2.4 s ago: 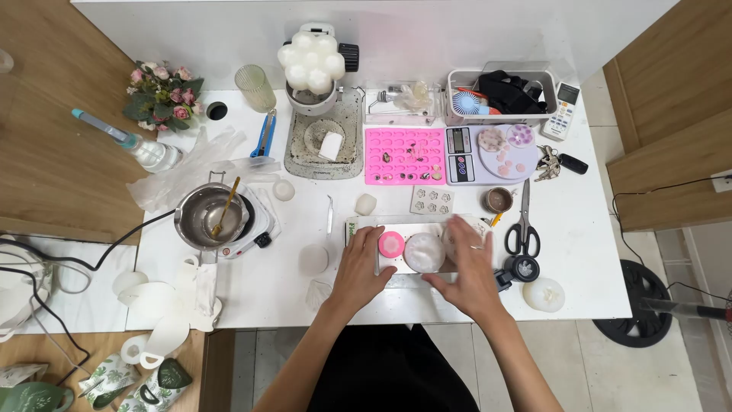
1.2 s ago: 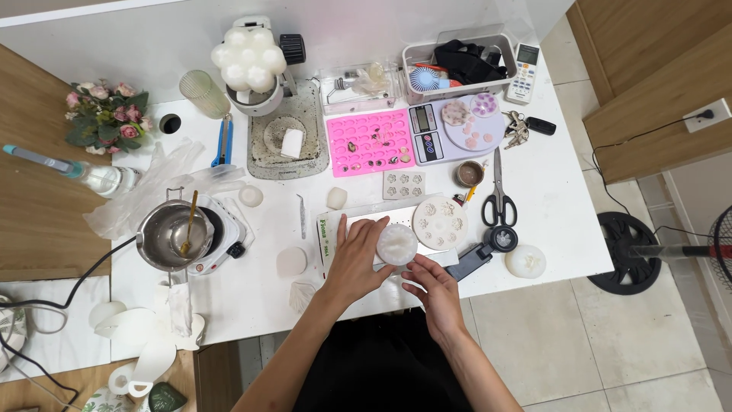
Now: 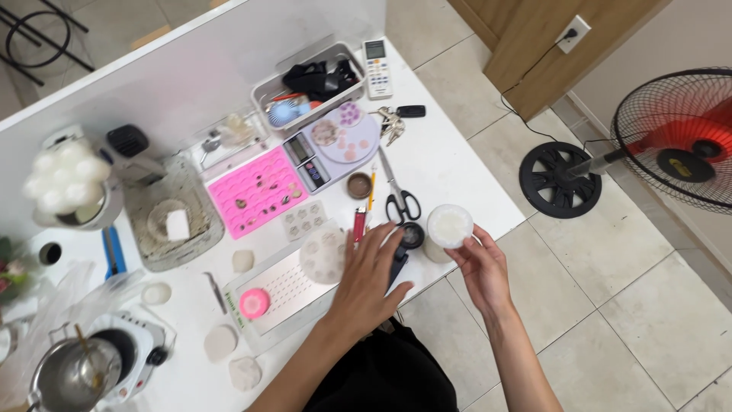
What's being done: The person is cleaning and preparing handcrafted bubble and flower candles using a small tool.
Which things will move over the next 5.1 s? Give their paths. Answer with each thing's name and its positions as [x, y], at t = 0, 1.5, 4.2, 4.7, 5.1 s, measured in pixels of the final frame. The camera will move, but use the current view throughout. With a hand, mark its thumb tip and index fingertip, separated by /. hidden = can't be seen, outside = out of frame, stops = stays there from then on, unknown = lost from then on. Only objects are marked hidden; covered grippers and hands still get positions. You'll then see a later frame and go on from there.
round translucent silicone mold: [450, 225] [456, 199] stops
small round pink mold: [254, 302] [260, 304] [419, 183] stops
flat round white mold with flower cavities: [326, 255] [341, 258] hidden hidden [474, 245]
white flower-shaped bubble candle mold: [65, 177] [65, 177] [65, 177] [88, 152] [77, 147]
left hand: [414, 288]/[399, 231] [272, 318]/[236, 294] [87, 239]/[90, 232] [42, 150]/[71, 156] [40, 144]/[44, 147]
right hand: [470, 238]/[463, 221] [359, 249]/[358, 249] unknown

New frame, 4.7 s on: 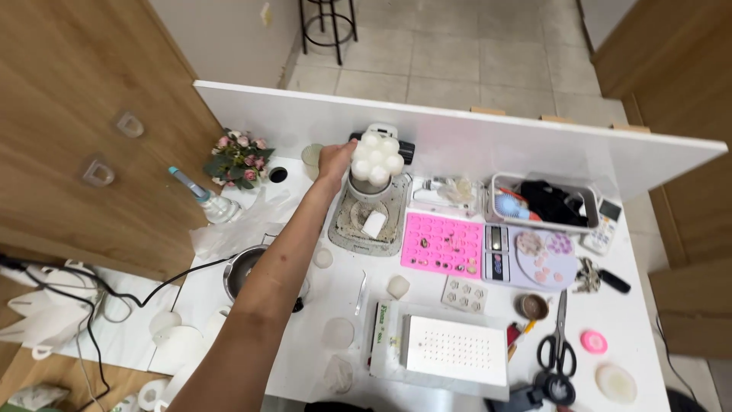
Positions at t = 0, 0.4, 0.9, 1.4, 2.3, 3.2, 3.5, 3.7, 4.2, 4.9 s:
white flower-shaped bubble candle mold: [376, 159] [384, 156] [414, 209] [449, 364] [470, 371] [457, 367] stops
yellow-handled craft tool: [528, 326] [528, 326] [528, 326] [528, 326] [546, 340] [527, 402] outside outside [516, 406] [511, 399]
left hand: [355, 141]/[357, 152] [366, 141]/[360, 141] [384, 192]/[385, 181] [423, 340]/[427, 333] [388, 375]/[383, 375] [443, 391]/[436, 346] stops

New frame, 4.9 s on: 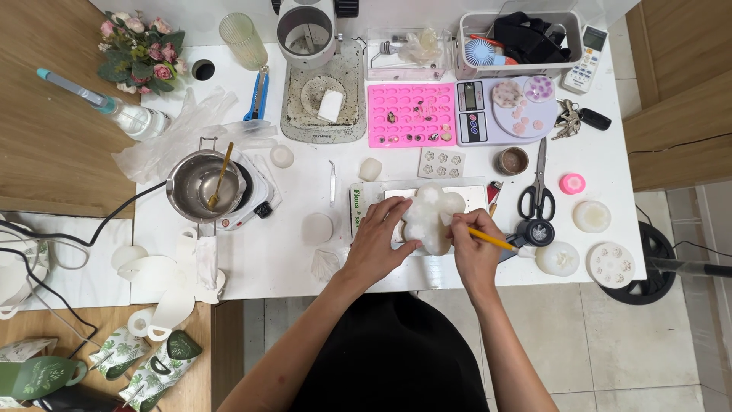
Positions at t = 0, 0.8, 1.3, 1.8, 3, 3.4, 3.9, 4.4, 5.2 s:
yellow-handled craft tool: [487, 238] [478, 238] [475, 238] [475, 238] [480, 239] [485, 239] [486, 238] [489, 240] [532, 236]
left hand: [420, 245]/[408, 201] [420, 245]/[407, 201] [419, 244]/[407, 200] [419, 244]/[407, 199] [421, 244]/[410, 200] [423, 245]/[412, 200] [427, 243]/[417, 202] [435, 231]/[432, 212] [205, 182]/[203, 179]
right hand: [457, 216]/[455, 224] [451, 217]/[448, 227] [448, 218]/[446, 226] [448, 222]/[445, 226] [449, 232]/[448, 231] [450, 228]/[449, 230] [450, 229]/[448, 231] [452, 227]/[448, 226] [493, 215]/[490, 215]

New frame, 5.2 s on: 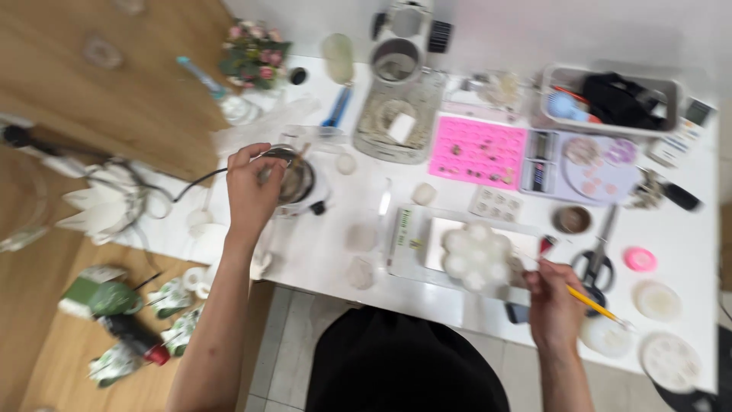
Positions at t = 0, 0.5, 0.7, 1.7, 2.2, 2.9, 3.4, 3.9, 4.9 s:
yellow-handled craft tool: [586, 300] [578, 304] [585, 315] [535, 245] [522, 212] [527, 219] [529, 240] [525, 237] [534, 241]
left hand: [287, 168]/[286, 165] [266, 169]/[273, 165] [278, 170]/[268, 166] [454, 250]/[457, 226] [454, 251]/[458, 224] [455, 253]/[458, 225] [455, 252]/[459, 225] [454, 251]/[458, 224] [455, 247]/[459, 244]
right hand: [547, 268]/[544, 267] [544, 272]/[540, 268] [551, 281]/[547, 277] [506, 236]/[504, 237] [492, 217]/[489, 221] [495, 227]/[492, 230] [497, 237]/[492, 240] [492, 235]/[487, 237] [498, 239]/[494, 243]

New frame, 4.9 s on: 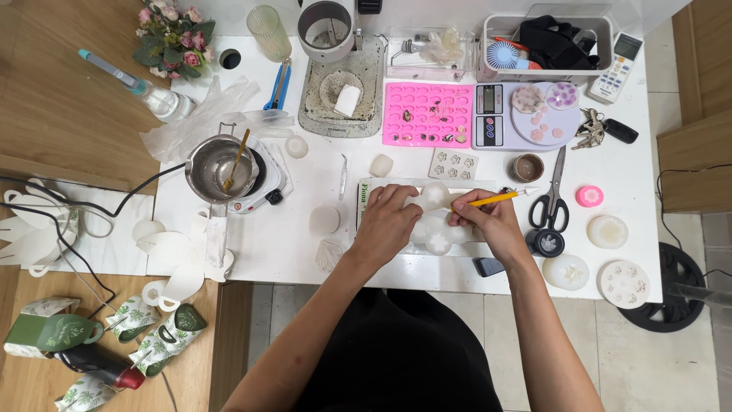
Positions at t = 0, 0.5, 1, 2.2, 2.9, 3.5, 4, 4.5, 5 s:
yellow-handled craft tool: [489, 200] [499, 209] [498, 199] [519, 186] [544, 216] [539, 209] [536, 194] [536, 194] [534, 208]
left hand: [415, 220]/[419, 215] [247, 165]/[243, 160] [257, 179]/[252, 175] [420, 207]/[420, 208] [215, 156]/[212, 156] [243, 166]/[238, 166] [463, 218]/[468, 197] [464, 217]/[467, 196] [457, 213]/[467, 197]
right hand: [455, 205]/[452, 209] [467, 208]/[464, 213] [470, 195]/[469, 199] [486, 191]/[485, 194] [521, 213]/[517, 214] [517, 207]/[514, 200] [512, 192]/[506, 199] [507, 196]/[502, 202] [505, 207]/[499, 212]

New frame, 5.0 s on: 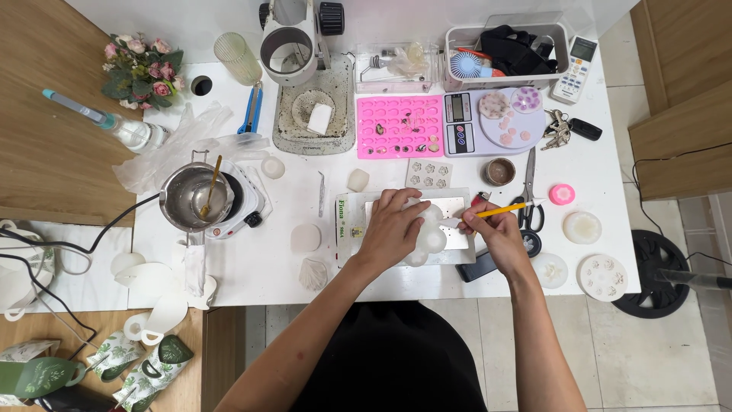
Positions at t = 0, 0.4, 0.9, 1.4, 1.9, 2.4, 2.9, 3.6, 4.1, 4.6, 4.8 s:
yellow-handled craft tool: [493, 212] [493, 218] [487, 234] [483, 240] [507, 249] [514, 253] [514, 250] [509, 244] [513, 249] [479, 186] [470, 175]
left hand: [419, 223]/[428, 206] [418, 222]/[428, 207] [416, 222]/[426, 208] [416, 224]/[427, 208] [426, 231]/[431, 219] [423, 213]/[420, 212] [409, 226]/[406, 225] [156, 215]/[168, 207] [180, 201]/[173, 202] [388, 222]/[389, 206] [413, 230]/[414, 207]
right hand: [466, 214]/[461, 219] [462, 220]/[457, 223] [459, 226]/[452, 228] [451, 229]/[448, 227] [477, 234]/[472, 234] [491, 238]/[487, 238] [490, 236]/[485, 237] [483, 231]/[480, 231] [485, 234]/[482, 233] [462, 187]/[455, 197] [451, 183]/[448, 192]

